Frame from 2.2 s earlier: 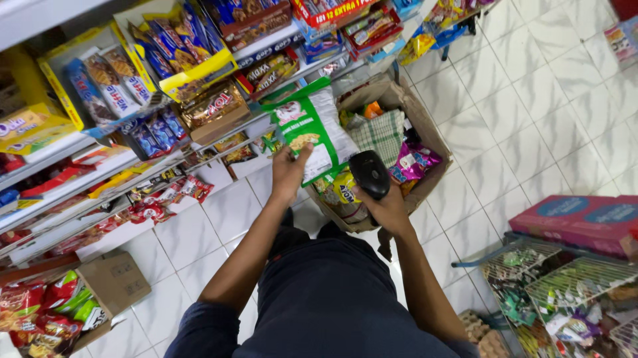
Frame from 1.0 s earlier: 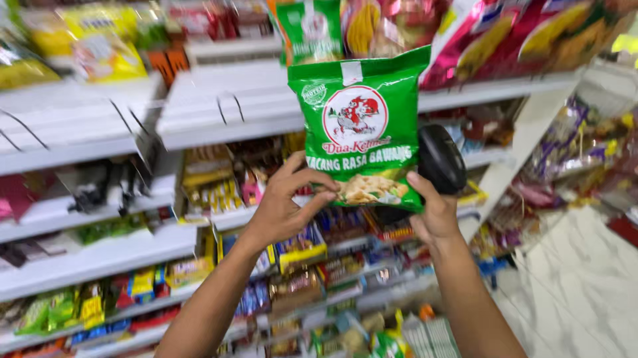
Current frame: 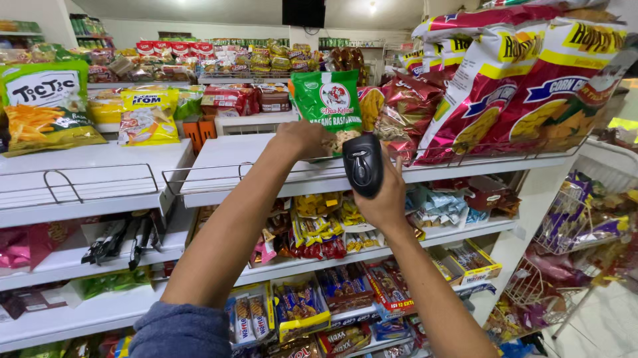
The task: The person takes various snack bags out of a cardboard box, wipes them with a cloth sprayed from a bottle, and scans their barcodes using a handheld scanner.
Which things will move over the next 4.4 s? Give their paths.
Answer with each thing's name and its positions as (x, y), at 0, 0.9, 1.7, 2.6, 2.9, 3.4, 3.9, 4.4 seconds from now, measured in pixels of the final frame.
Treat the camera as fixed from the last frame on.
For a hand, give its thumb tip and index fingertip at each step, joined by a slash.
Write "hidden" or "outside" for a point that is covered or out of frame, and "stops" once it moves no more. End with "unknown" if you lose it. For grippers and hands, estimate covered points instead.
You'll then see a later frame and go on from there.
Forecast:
black handheld barcode scanner: (363, 164) (362, 165) outside outside outside outside outside outside
left hand: (328, 154)/(330, 142) (356, 144)/(358, 139) outside outside outside outside outside outside
right hand: (352, 177)/(367, 146) (354, 181)/(367, 147) outside outside outside outside outside outside

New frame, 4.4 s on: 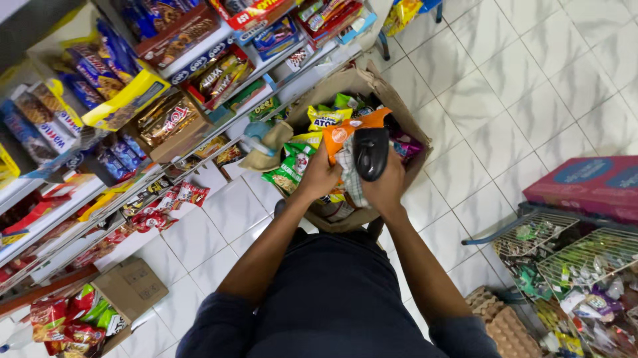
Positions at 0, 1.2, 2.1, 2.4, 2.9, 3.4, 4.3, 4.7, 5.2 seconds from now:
black handheld barcode scanner: (371, 152) (312, 175) (368, 178) (340, 186) (358, 188) (400, 191) (373, 181) (345, 178) (313, 180)
green and white checkered cloth: (349, 171) (299, 149) (340, 164) (316, 172) (332, 184) (363, 192) (397, 183) (386, 175) (386, 175)
orange peanut snack bag: (344, 140) (285, 146) (314, 156) (300, 157) (321, 158) (310, 161) (330, 163) (305, 158) (259, 154)
left hand: (339, 160)/(334, 128) (276, 154)/(266, 127) (292, 143)/(299, 142) (284, 150)/(287, 143) (306, 154)/(324, 156) (290, 160)/(315, 165) (309, 164)/(332, 167) (280, 166)/(302, 165) (247, 201)/(249, 173)
right hand: (365, 163)/(372, 146) (298, 181)/(323, 149) (340, 186)/(350, 168) (316, 197)/(331, 180) (328, 192)/(350, 178) (373, 191)/(383, 183) (352, 188)/(358, 183) (322, 187)/(329, 177) (287, 191)/(296, 182)

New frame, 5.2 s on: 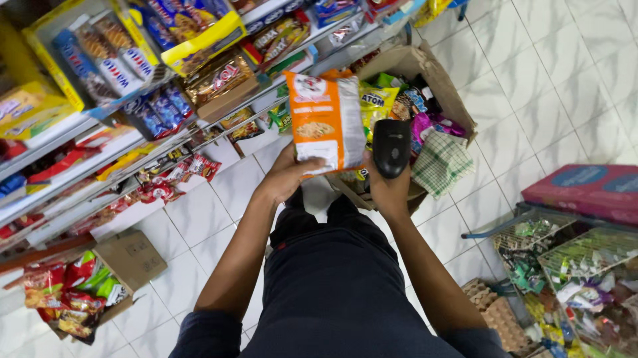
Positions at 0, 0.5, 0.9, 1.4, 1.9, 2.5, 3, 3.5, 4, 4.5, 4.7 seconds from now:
black handheld barcode scanner: (391, 147) (329, 172) (307, 161) (326, 106) (326, 14) hidden hidden hidden hidden hidden outside
orange peanut snack bag: (326, 121) (261, 119) (244, 116) (259, 82) outside hidden hidden hidden hidden hidden hidden
left hand: (323, 160)/(323, 135) (270, 158)/(269, 139) (259, 166)/(257, 141) (232, 159)/(198, 98) (131, 35)/outside unknown
right hand: (365, 154)/(372, 148) (313, 190)/(316, 186) (285, 176)/(292, 164) (281, 123)/(299, 94) (260, 32)/outside unknown

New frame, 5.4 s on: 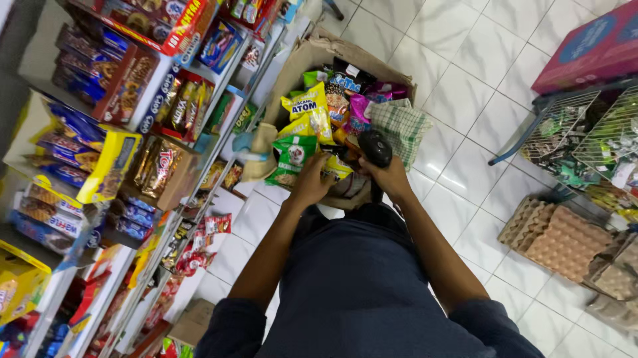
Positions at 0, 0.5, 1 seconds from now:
black handheld barcode scanner: (375, 148) (394, 130) (412, 126)
green and white checkered cloth: (401, 130) (403, 107) (397, 128)
left hand: (333, 175)/(327, 153) (355, 154)/(352, 136) (363, 126)/(347, 101)
right hand: (361, 161)/(362, 157) (400, 139)/(401, 115) (408, 141)/(412, 123)

